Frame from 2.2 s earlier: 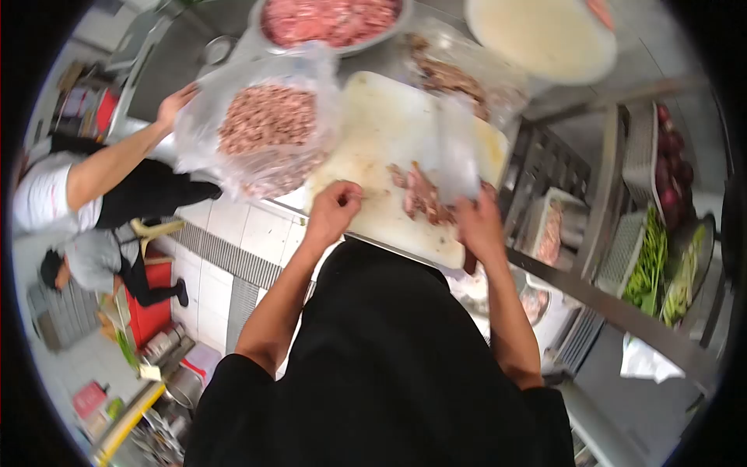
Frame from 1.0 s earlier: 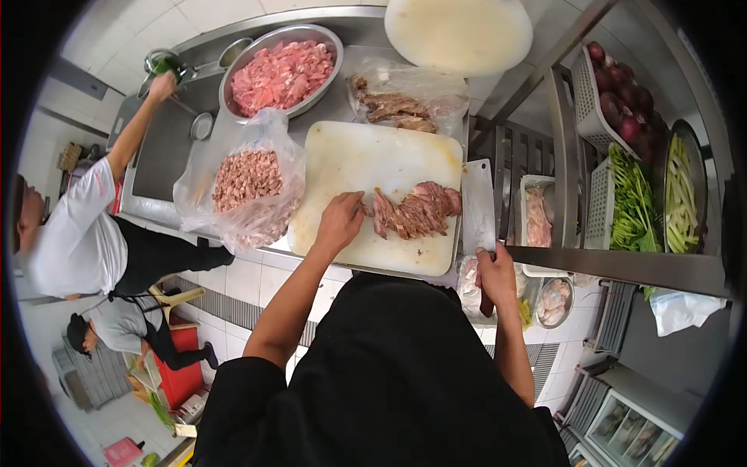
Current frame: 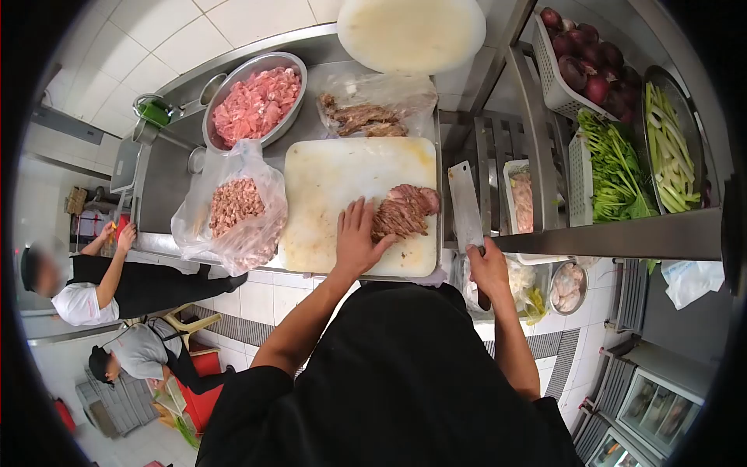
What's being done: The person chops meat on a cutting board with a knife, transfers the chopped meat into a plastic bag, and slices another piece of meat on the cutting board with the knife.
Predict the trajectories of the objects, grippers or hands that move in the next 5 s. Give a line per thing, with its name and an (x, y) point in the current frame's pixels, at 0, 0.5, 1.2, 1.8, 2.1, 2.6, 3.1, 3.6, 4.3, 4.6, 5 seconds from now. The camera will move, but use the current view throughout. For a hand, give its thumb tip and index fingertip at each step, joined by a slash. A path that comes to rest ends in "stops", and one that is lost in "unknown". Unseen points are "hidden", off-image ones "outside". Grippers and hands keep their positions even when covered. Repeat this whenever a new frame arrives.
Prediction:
steel cleaver with brown handle: (466, 214) (463, 215) (421, 218) (438, 214) (437, 212) (412, 218) (407, 218) (433, 214) (433, 220) (431, 232) (425, 225)
pile of cooked meat slices: (403, 212) (382, 218) (376, 220) (375, 224) (383, 227) (383, 221) (373, 227) stops
left hand: (395, 234)/(375, 198) (427, 215)/(427, 200) (402, 224)/(380, 186) (410, 230)/(403, 198) (367, 249)/(350, 213) (392, 245)/(375, 205) (401, 234)/(390, 199) (411, 222)/(407, 201) (402, 216)/(405, 206) (401, 213)/(403, 203) (401, 210)/(403, 202)
right hand: (469, 243)/(476, 249) (468, 246)/(475, 248) (435, 249)/(444, 244) (447, 241)/(452, 237) (445, 239)/(450, 239) (423, 247)/(432, 237) (414, 253)/(423, 243) (441, 246)/(450, 238) (448, 256)/(454, 252) (454, 268)/(458, 263) (450, 260)/(454, 255)

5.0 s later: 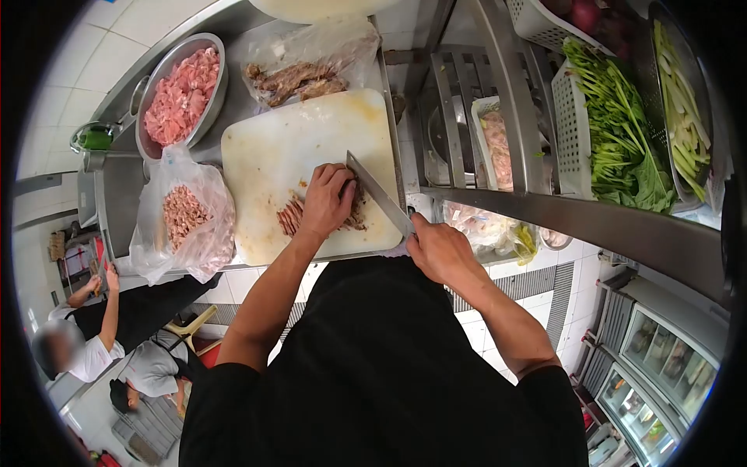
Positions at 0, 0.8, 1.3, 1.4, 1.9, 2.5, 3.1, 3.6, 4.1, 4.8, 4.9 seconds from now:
steel cleaver with brown handle: (381, 196) (391, 160) (358, 189) (363, 183) (369, 177) (352, 166) (358, 174) (368, 186) (339, 163) (347, 179) (356, 184)
left hand: (351, 180)/(351, 171) (359, 173)/(352, 147) (337, 219)/(313, 186) (333, 214)/(308, 183) (342, 190)/(336, 166) (350, 185)/(348, 167) (350, 184)/(345, 168) (344, 185)/(340, 167) (339, 184)/(335, 170) stops
right hand: (415, 234)/(420, 225) (412, 197)/(421, 194) (389, 228)/(394, 216) (390, 222)/(397, 212) (400, 214)/(410, 203) (386, 205)/(395, 200) (393, 213)/(402, 205) (402, 219)/(409, 209) (376, 191)/(384, 184) (388, 209)/(396, 202) (392, 212)/(399, 205)

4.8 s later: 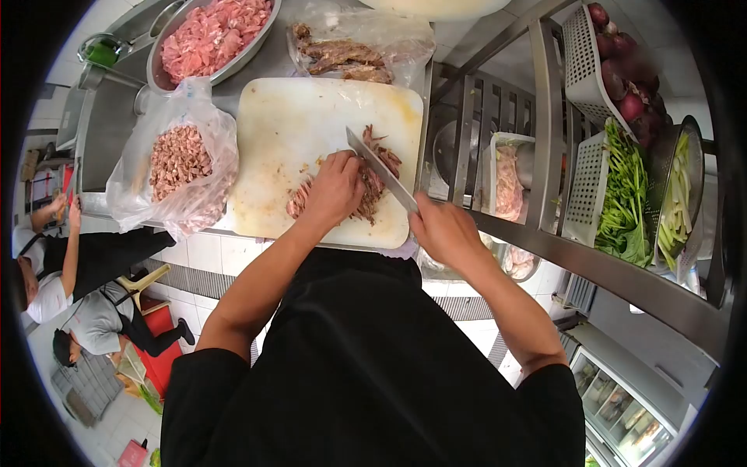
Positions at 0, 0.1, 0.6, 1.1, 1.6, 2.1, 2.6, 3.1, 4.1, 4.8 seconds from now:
steel cleaver with brown handle: (382, 172) (385, 179) (379, 173) (358, 149) (339, 136) (340, 146) (349, 164) (364, 183) (369, 196) (380, 165)
left hand: (357, 176)/(358, 161) (360, 175)/(360, 161) (357, 178)/(356, 162) (354, 180)/(352, 167) (356, 180)/(355, 166) (354, 185)/(351, 171) (353, 186)/(348, 173) (355, 192)/(351, 176) (344, 188)/(339, 176) (344, 212)/(332, 173)
right hand: (416, 212)/(422, 207) (415, 215)/(421, 210) (411, 212)/(420, 204) (391, 187)/(398, 181) (371, 174)/(378, 167) (372, 180)/(380, 177) (379, 203)/(388, 198) (396, 227)/(405, 220) (398, 228)/(406, 222) (428, 164)/(398, 197)

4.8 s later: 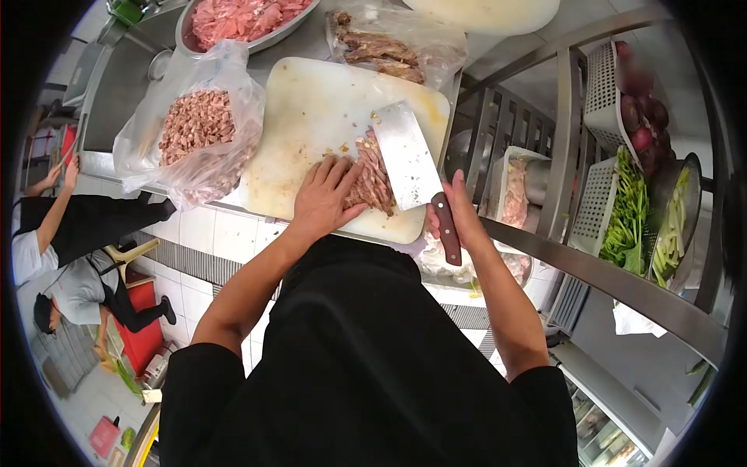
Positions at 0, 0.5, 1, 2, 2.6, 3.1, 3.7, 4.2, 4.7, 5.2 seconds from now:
steel cleaver with brown handle: (409, 159) (392, 192) (384, 178) (361, 156) (363, 166) (353, 161) (368, 182) (351, 167) (340, 163) (332, 158)
left hand: (364, 201)/(359, 161) (364, 181)/(367, 168) (364, 183)/(363, 170) (357, 183)/(356, 171) (354, 187)/(353, 173) (352, 188)/(350, 175) (346, 188)/(344, 174) (340, 189)/(338, 176) (336, 188)/(333, 176) (330, 186)/(322, 164)
right hand: (456, 165)/(420, 193) (420, 233)/(427, 230) (415, 219)/(421, 212) (391, 190)/(399, 185) (397, 201)/(404, 196) (387, 195)/(393, 190) (404, 221)/(413, 216) (384, 204)/(393, 198) (374, 200)/(381, 194) (363, 192)/(372, 187)

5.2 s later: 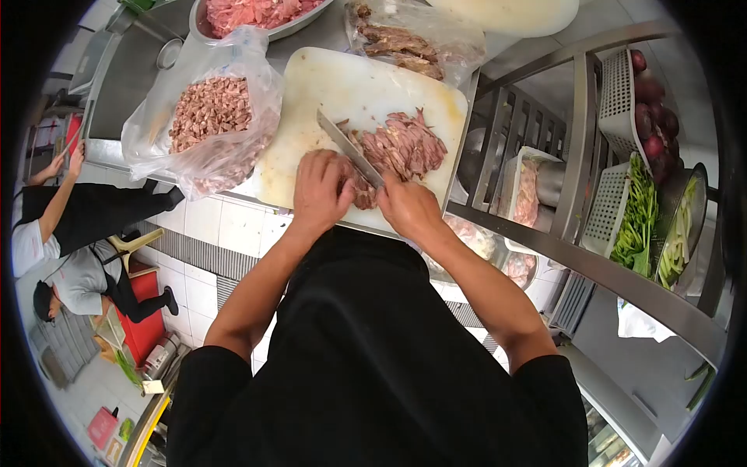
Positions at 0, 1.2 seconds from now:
steel cleaver with brown handle: (351, 151) (333, 146)

